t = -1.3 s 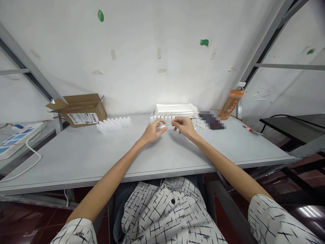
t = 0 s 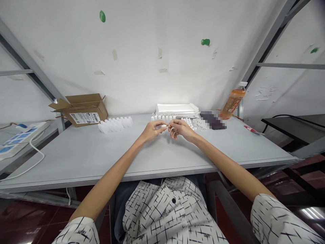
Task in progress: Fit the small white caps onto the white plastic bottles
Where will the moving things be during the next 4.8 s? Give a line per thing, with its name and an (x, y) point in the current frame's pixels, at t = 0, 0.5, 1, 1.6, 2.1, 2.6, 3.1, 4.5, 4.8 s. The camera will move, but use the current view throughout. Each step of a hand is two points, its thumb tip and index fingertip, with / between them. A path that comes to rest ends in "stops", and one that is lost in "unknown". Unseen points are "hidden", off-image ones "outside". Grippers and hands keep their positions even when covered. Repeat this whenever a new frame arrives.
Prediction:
small white plastic bottle: (163, 127) (163, 127) (163, 129) (162, 130) (160, 130) (160, 131) (160, 133) (148, 122) (147, 122)
small white cap: (168, 126) (168, 127) (167, 128) (166, 130) (165, 130) (165, 130) (165, 131) (148, 118) (147, 118)
left hand: (168, 127)/(168, 128) (168, 128)/(168, 128) (167, 130)/(168, 129) (165, 131)/(167, 131) (165, 132)/(167, 129) (166, 131)/(164, 132) (160, 135)/(160, 134) (151, 125)/(147, 128) (150, 126)/(147, 127)
right hand: (169, 124)/(171, 127) (168, 124)/(171, 127) (167, 126)/(170, 129) (165, 128)/(169, 132) (164, 130)/(168, 133) (167, 127)/(169, 131) (166, 128)/(167, 132) (167, 128)/(171, 133) (168, 127)/(172, 134)

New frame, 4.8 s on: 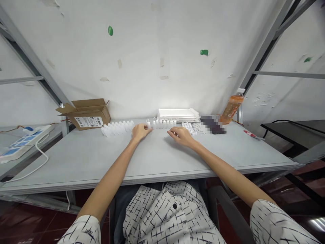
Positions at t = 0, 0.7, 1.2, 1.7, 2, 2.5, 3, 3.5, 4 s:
small white plastic bottle: (132, 125) (132, 125) (132, 125) (132, 124) (132, 125) (142, 132) (142, 132) (144, 133) (150, 128)
small white nozzle insert: hidden hidden hidden hidden hidden hidden hidden (195, 123) (197, 115)
left hand: (151, 130)/(148, 131) (149, 130)/(149, 126) (149, 131)/(149, 128) (132, 124)/(130, 122) (134, 124)/(131, 123) (148, 130)/(141, 130) (148, 132)/(143, 131) (150, 132)/(145, 133) (154, 117)/(155, 123)
right hand: (169, 131)/(173, 138) (169, 132)/(174, 138) (168, 132)/(174, 139) (168, 133)/(174, 139) (169, 132)/(175, 139) (173, 128)/(176, 133) (201, 117)/(199, 117) (196, 124)/(194, 124) (200, 112)/(198, 113)

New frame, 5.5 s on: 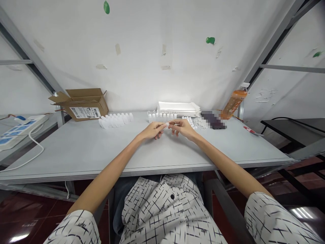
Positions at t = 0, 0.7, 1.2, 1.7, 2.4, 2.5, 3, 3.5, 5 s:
left hand: (169, 125)/(168, 130) (168, 128)/(169, 127) (169, 128)/(170, 127) (169, 126)/(171, 128) (169, 127)/(171, 123) (169, 127)/(170, 123) (169, 127)/(170, 127) (169, 129)/(169, 127) (169, 124)/(170, 122)

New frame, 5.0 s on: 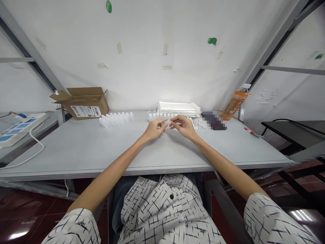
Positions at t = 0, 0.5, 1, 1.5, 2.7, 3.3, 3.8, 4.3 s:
small white plastic bottle: (166, 123) (166, 126) (166, 124) (166, 123) (162, 125) (164, 129) (165, 132) (166, 129)
small white nozzle insert: (170, 121) (170, 124) (171, 123) (170, 122) (165, 125) (168, 129) (169, 133) (170, 129)
small white cap: hidden hidden hidden hidden (192, 129) (192, 129) (183, 131) (172, 129)
left hand: (169, 124)/(170, 122) (169, 126)/(170, 124) (165, 126)/(171, 124) (167, 124)/(169, 121) (165, 127)/(165, 125) (168, 126)/(163, 128) (170, 127)/(164, 132) (170, 124)/(163, 130)
right hand: (170, 122)/(171, 122) (170, 125)/(171, 124) (171, 124)/(173, 123) (170, 123)/(170, 121) (193, 122)/(194, 123) (193, 128)/(194, 130) (184, 134)/(183, 134) (172, 132)/(171, 129)

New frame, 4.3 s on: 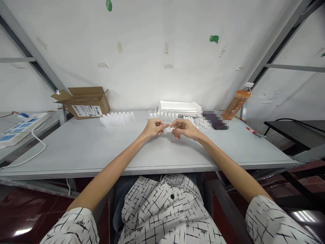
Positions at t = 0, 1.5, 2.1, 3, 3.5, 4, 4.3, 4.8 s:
left hand: (171, 124)/(164, 129) (172, 131)/(171, 129) stops
right hand: (173, 131)/(172, 128) (172, 123)/(177, 129) (172, 126)/(175, 130) (173, 126)/(179, 132) (172, 125)/(178, 133) (171, 127)/(177, 133) (171, 126)/(181, 135) (172, 123)/(182, 131)

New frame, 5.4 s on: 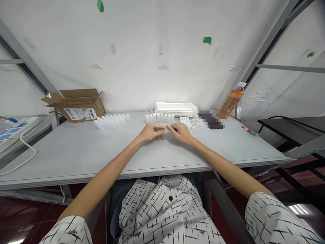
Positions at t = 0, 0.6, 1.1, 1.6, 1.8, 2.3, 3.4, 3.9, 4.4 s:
left hand: (168, 134)/(168, 130) (167, 133)/(168, 129) (168, 134)/(167, 130) (169, 134)/(168, 132) (169, 133)/(168, 123) (169, 136)/(166, 117) (168, 127)/(164, 129) stops
right hand: (166, 126)/(176, 133) (168, 124)/(179, 132) (168, 126)/(175, 132) (169, 125)/(177, 132) (169, 125)/(176, 132) (171, 123)/(172, 125) (169, 125)/(168, 125) stops

